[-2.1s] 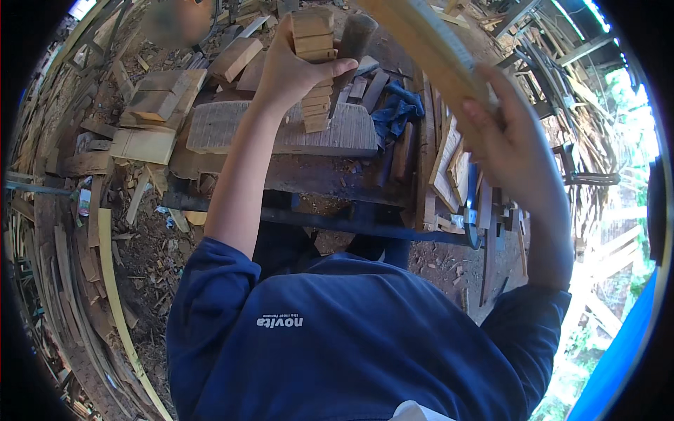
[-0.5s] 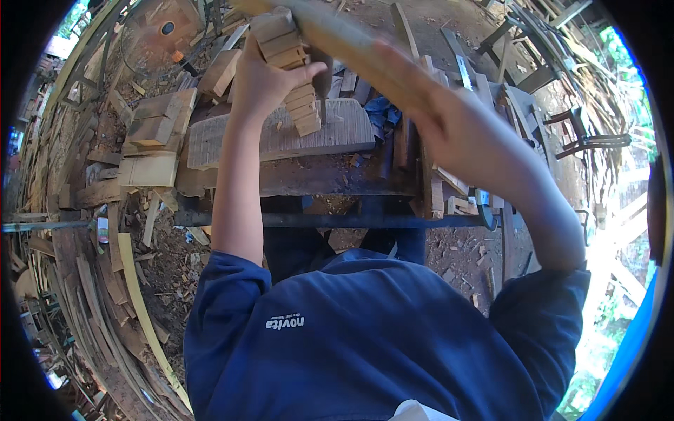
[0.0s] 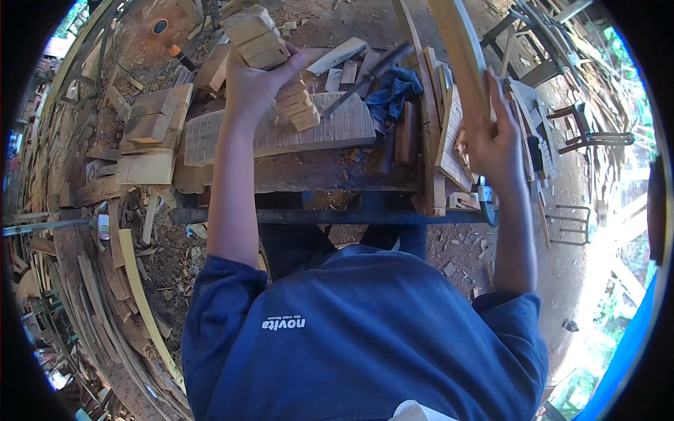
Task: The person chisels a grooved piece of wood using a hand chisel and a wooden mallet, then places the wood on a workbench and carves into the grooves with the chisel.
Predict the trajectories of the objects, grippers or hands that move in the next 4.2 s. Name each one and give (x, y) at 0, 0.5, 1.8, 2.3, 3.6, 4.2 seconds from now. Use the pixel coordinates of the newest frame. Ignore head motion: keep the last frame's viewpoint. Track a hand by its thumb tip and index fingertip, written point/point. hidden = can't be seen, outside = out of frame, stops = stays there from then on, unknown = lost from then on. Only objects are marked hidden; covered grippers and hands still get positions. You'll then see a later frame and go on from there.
grooved piece of wood: (278, 76) (280, 75) (233, 150) (267, 90) (282, 77) (278, 78)
wooden-handled chisel: (366, 80) (366, 80) (347, 64) (349, 61) (294, 50) (319, 64)
long wooden slat mallet: (463, 58) (414, 112) (385, 132) stops
left hand: (303, 56)/(294, 51) (295, 61)/(284, 50) (231, 150)/(201, 142) (295, 86)/(273, 67) (308, 72)/(292, 48) (303, 72)/(283, 46)
right hand: (471, 112)/(484, 71) (422, 173)/(431, 139) (342, 60)/(368, 52) (340, 29)/(350, 21) (285, 53)/(291, 23) (327, 16)/(310, 19)

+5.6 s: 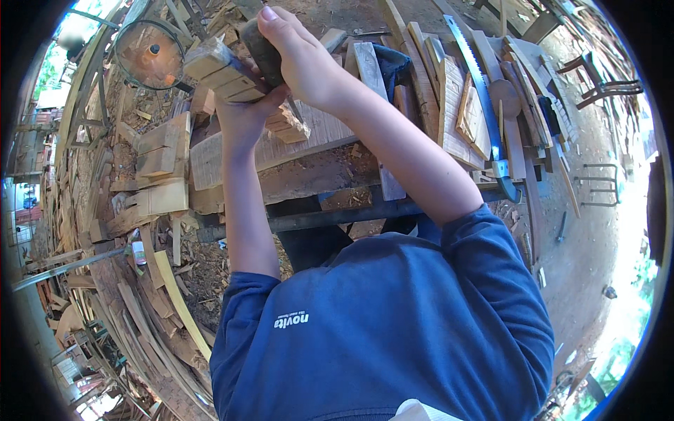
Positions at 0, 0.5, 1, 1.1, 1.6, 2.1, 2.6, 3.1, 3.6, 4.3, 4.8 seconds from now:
grooved piece of wood: (256, 93) (255, 96) (258, 94) (259, 93) (258, 93) (255, 96) (252, 97) (252, 103) (239, 174) (247, 133) (250, 120)
wooden-handled chisel: (272, 65) (278, 71) (282, 68) (283, 67) (284, 66) (279, 70) (276, 76) (272, 82) (247, 161) (354, 75) (308, 82)
long wooden slat mallet: (378, 114) (378, 111) (406, 22) (477, 7) (506, 34) (460, 27) (514, 58) (373, 61) (377, 104) stops
left hand: (288, 86)/(262, 64) (292, 87)/(272, 74) (294, 86)/(277, 76) (295, 88)/(275, 77) (296, 86)/(276, 74) (293, 87)/(274, 79) (289, 88)/(264, 74) (282, 96)/(251, 78) (259, 170)/(220, 145) (275, 122)/(242, 118) (280, 110)/(252, 105)
right hand: (262, 19)/(250, 29) (370, 168)/(392, 131) (416, 73)/(426, 40) (446, 4)/outside outside (404, 22)/outside (496, 11)/outside (382, 108)/(387, 63) (383, 149)/(387, 122) (336, 110)/(332, 74) (321, 114)/(303, 85)

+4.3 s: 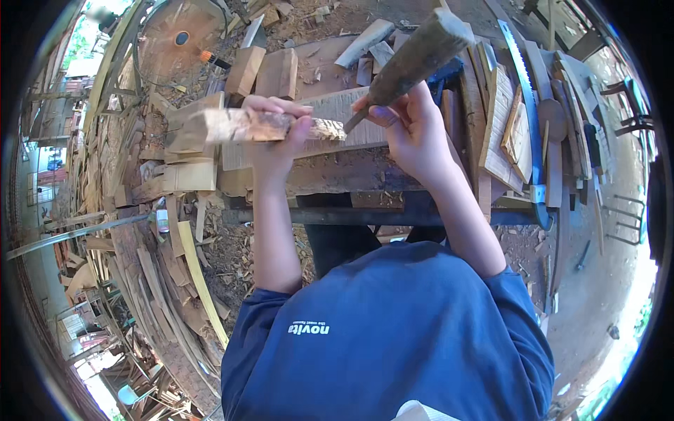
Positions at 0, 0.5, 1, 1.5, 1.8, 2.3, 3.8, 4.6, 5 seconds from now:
grooved piece of wood: (278, 127) (283, 114) (280, 104) (278, 108) (275, 104) (275, 104) (281, 88) stops
wooden-handled chisel: (400, 76) (349, 78) (364, 74) (365, 51) (328, 17) (352, 34) (346, 50) (367, 54) (371, 64)
left hand: (310, 118)/(274, 111) (316, 105)/(285, 98) (317, 99)/(297, 90) (313, 97)/(293, 91) (305, 88)/(275, 81) (303, 96)/(285, 88) (315, 88)/(286, 73) (313, 83)/(286, 71) (317, 84)/(295, 76)
right hand: (377, 112)/(376, 73) (360, 113)/(343, 80) (341, 104)/(338, 74) (315, 35)/(329, 29) (283, 19)/(302, 8) (308, 47)/(318, 32) (311, 54)/(331, 38) (325, 51)/(338, 31) (330, 65)/(341, 41)

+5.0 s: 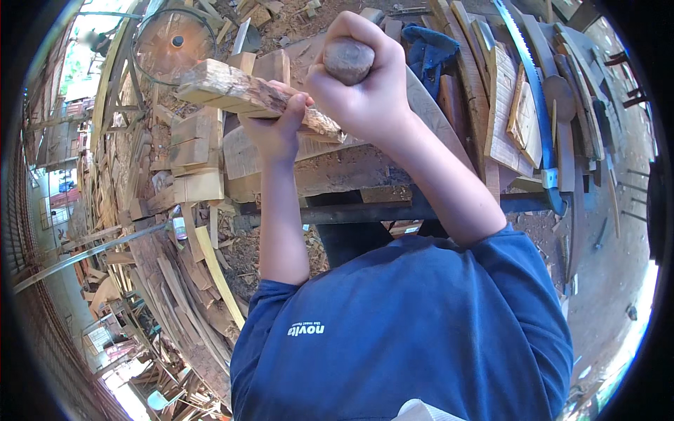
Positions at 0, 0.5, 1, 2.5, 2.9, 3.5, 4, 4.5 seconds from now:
grooved piece of wood: (268, 103) (262, 104) (265, 105) (270, 105) (267, 100) (264, 114) (268, 182) (280, 212)
wooden-handled chisel: (347, 68) (306, 72) (349, 42) (395, 85) (331, 91) (365, 96) (388, 123) (352, 122)
left hand: (300, 94)/(277, 88) (294, 94)/(267, 84) (295, 94)/(266, 84) (306, 103)/(277, 88) (304, 98)/(276, 86) (298, 107)/(271, 97) (300, 157)/(266, 156) (309, 192)/(276, 193)
right hand: (303, 77)/(310, 49) (279, 81)/(287, 55) (284, 59)/(307, 43) (345, 103)/(348, 78) (308, 99)/(317, 89) (323, 95)/(339, 83) (348, 114)/(360, 111) (313, 120)/(321, 115)

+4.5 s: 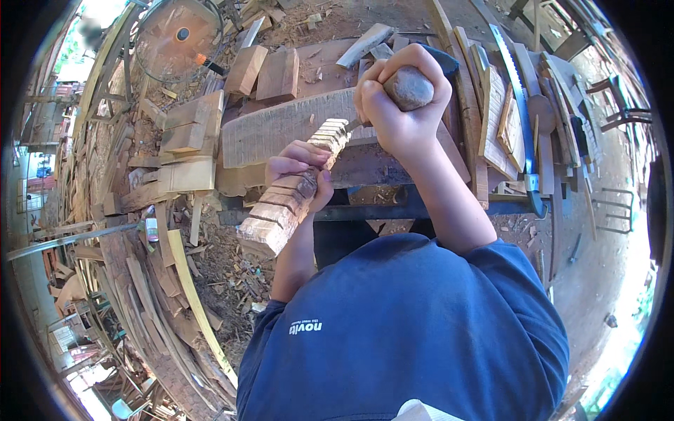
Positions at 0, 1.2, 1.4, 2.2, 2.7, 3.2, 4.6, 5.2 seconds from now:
grooved piece of wood: (298, 184) (284, 158) (296, 119) (314, 78) (307, 75) (310, 77) (310, 79) (276, 140)
wooden-handled chisel: (398, 95) (372, 92) (363, 84) (353, 44) (341, 62) (346, 60) (337, 67) (309, 113)
long wooden slat mallet: (445, 139) (445, 139) (445, 139) (445, 139) (445, 139) (425, 104) (563, 99) (427, 109)
left hand: (330, 167)/(298, 163) (321, 141)/(291, 134) (332, 114)/(307, 100) (357, 82)/(333, 61) (353, 80)/(331, 61) (353, 79)/(330, 66) (352, 78)/(323, 52) (322, 128)/(294, 103)
right hand: (363, 88)/(374, 84) (342, 93)/(351, 87) (334, 86)/(344, 77) (327, 39)/(316, 32) (377, 42)/(391, 27) (431, 131)/(439, 105) (495, 4)/outside (438, 148)/(448, 112)

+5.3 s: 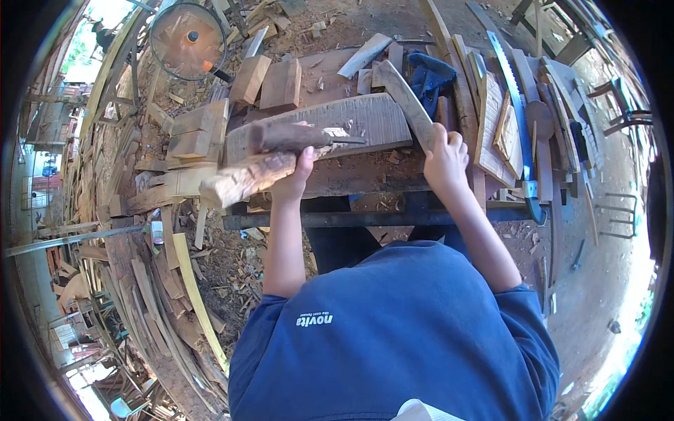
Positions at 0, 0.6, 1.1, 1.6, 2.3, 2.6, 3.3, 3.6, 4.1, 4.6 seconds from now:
grooved piece of wood: (276, 168) (276, 192) (225, 227) (234, 227) (258, 230) (260, 232) (277, 190) (279, 138) (292, 144) (330, 131)
wooden-handled chisel: (300, 138) (352, 128) (312, 221) (390, 150) (373, 141) (390, 138) (393, 144) (483, 149) (522, 177) (517, 173)
long wooden slat mallet: (419, 120) (423, 133) stops
left hand: (311, 148)/(292, 125) (291, 177)/(263, 177) (208, 239)/(184, 232) (203, 254)/(179, 228) (230, 250)/(198, 211) (243, 248)/(202, 208) (232, 190)/(243, 169) (260, 138)/(253, 134) (277, 151)/(289, 140) (315, 139)/(342, 147)
right hand: (425, 155)/(434, 122) (378, 160)/(379, 157) (348, 226)/(348, 223) (379, 202)/(392, 198) (367, 206)/(381, 194) (373, 203)/(386, 191) (385, 200)/(390, 190) (454, 189)/(447, 180) (519, 191)/(510, 161) (508, 166)/(509, 153)

